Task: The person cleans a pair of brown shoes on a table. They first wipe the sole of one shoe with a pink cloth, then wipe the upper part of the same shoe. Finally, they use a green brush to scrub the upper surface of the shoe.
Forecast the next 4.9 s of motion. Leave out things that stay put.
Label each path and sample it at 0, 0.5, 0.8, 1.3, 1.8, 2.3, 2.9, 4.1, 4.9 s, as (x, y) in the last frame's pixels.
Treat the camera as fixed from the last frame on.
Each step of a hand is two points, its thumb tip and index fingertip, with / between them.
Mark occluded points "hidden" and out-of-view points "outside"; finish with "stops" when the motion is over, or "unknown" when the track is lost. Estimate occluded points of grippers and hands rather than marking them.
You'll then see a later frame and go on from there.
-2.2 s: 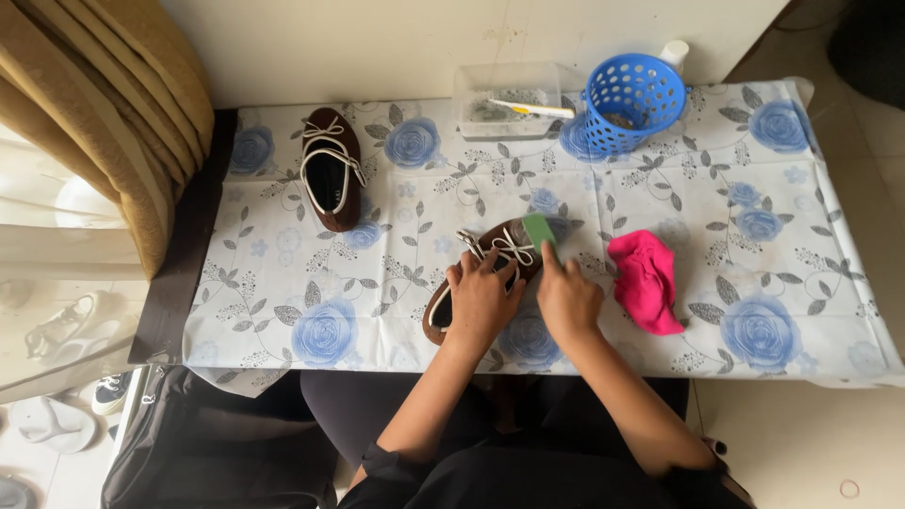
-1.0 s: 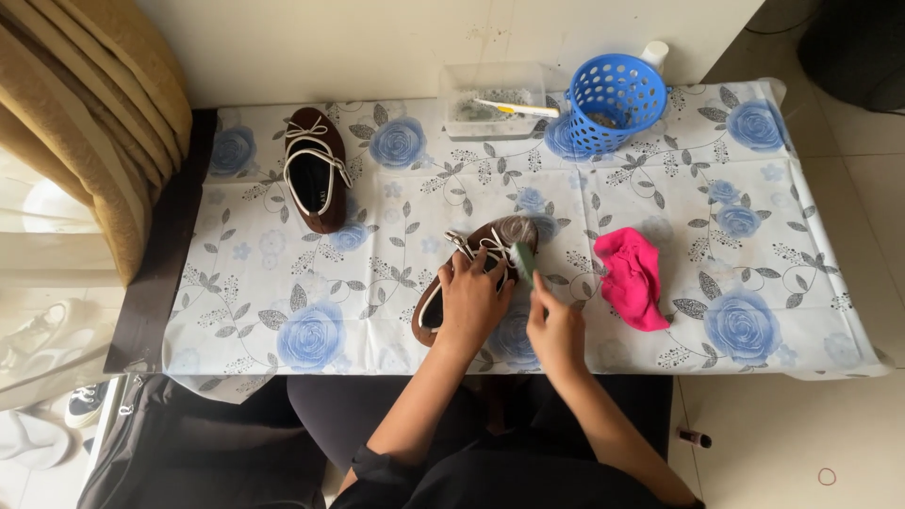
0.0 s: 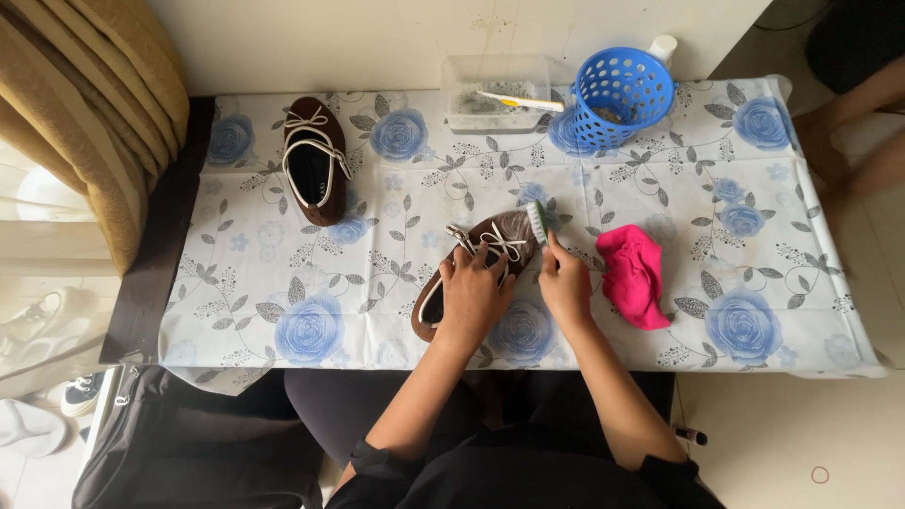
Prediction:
green scrub brush: (539, 225) (526, 227) (521, 234) (516, 218) (520, 228) (517, 251) (538, 236) (515, 245) (541, 233)
right hand: (546, 251)/(546, 232) (529, 269)/(529, 237) (535, 274)/(526, 243) (526, 255)/(516, 226) (535, 268)/(524, 238) (535, 294)/(522, 262) (550, 280)/(546, 246) (536, 291)/(521, 255) (548, 263)/(548, 244)

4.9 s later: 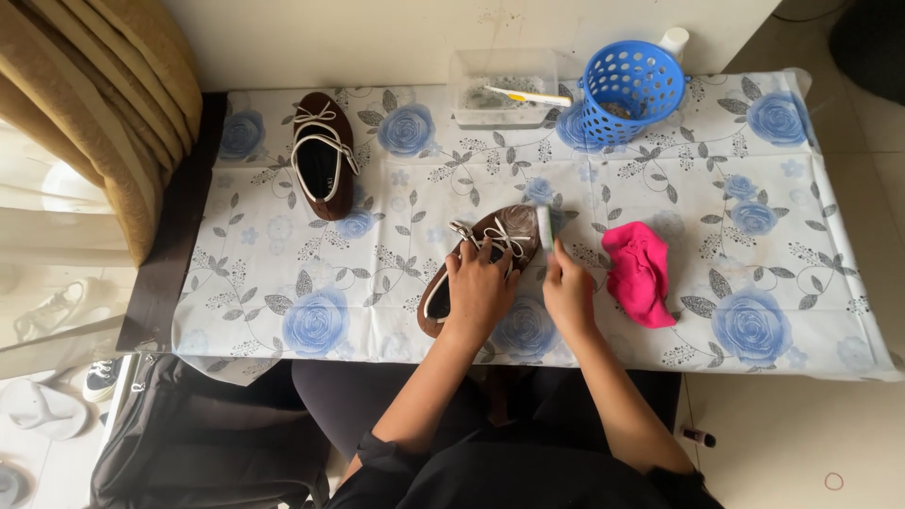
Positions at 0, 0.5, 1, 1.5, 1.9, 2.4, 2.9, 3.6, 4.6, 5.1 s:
green scrub brush: (546, 230) (540, 242) (526, 248) (528, 260) (516, 233) (517, 233) (521, 243) (533, 217) (532, 205) (520, 216)
right hand: (552, 261)/(553, 241) (542, 276)/(546, 257) (532, 300)/(532, 261) (539, 311)/(532, 271) (530, 273)/(519, 236) (531, 279)/(519, 242) (541, 286)/(526, 256) (544, 258)/(535, 225) (545, 246)/(537, 214) (534, 255)/(520, 223)

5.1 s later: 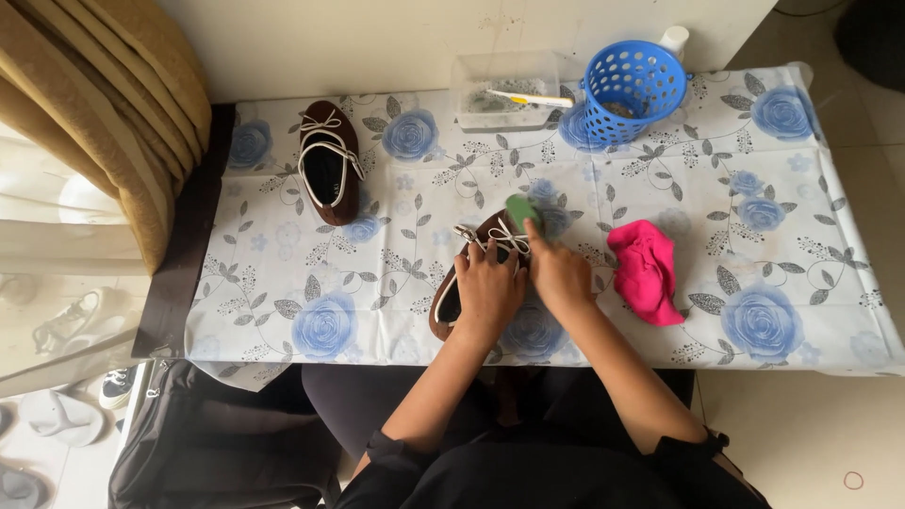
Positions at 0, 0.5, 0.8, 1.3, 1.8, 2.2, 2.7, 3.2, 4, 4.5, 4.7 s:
brown shoe with white laces: (485, 270) (489, 265) (492, 268) (497, 257) stops
green scrub brush: (525, 216) (567, 235) (575, 238) (530, 236) (508, 242) (500, 196) (523, 112) (486, 94) (517, 207) (514, 235) (506, 210)
left hand: (525, 271)/(515, 254) (516, 279)/(496, 246) (522, 292)/(510, 211) (522, 246)/(481, 191) (503, 246)/(473, 200) (505, 248)/(473, 196) (506, 232)/(474, 195) (476, 220)/(482, 221) (474, 219)/(480, 218) (473, 225)/(475, 207) (473, 224)/(480, 210)
right hand: (539, 255)/(525, 224) (583, 269)/(579, 246) (586, 276)/(585, 249) (545, 278)/(540, 249) (524, 287)/(512, 255) (516, 241)/(506, 209) (530, 134)/(534, 103) (508, 100)/(514, 109) (531, 246)/(528, 218) (528, 277)/(520, 248) (522, 245)/(515, 222)

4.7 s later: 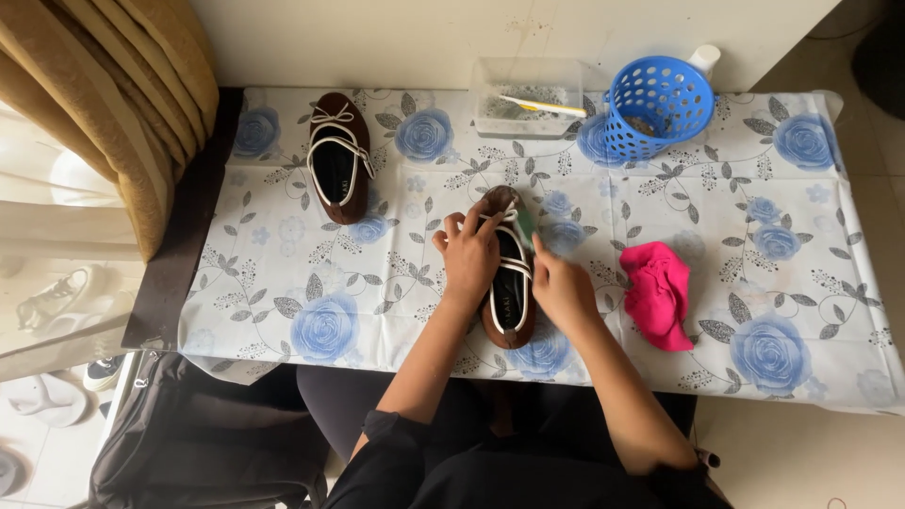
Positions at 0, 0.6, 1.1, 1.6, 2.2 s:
green scrub brush: (525, 225) (522, 209) (513, 199) (520, 206) (520, 196)
right hand: (539, 262)/(533, 238) (537, 241)/(530, 213) (533, 227)/(526, 207) (533, 240)/(526, 210) (535, 226)/(526, 201)

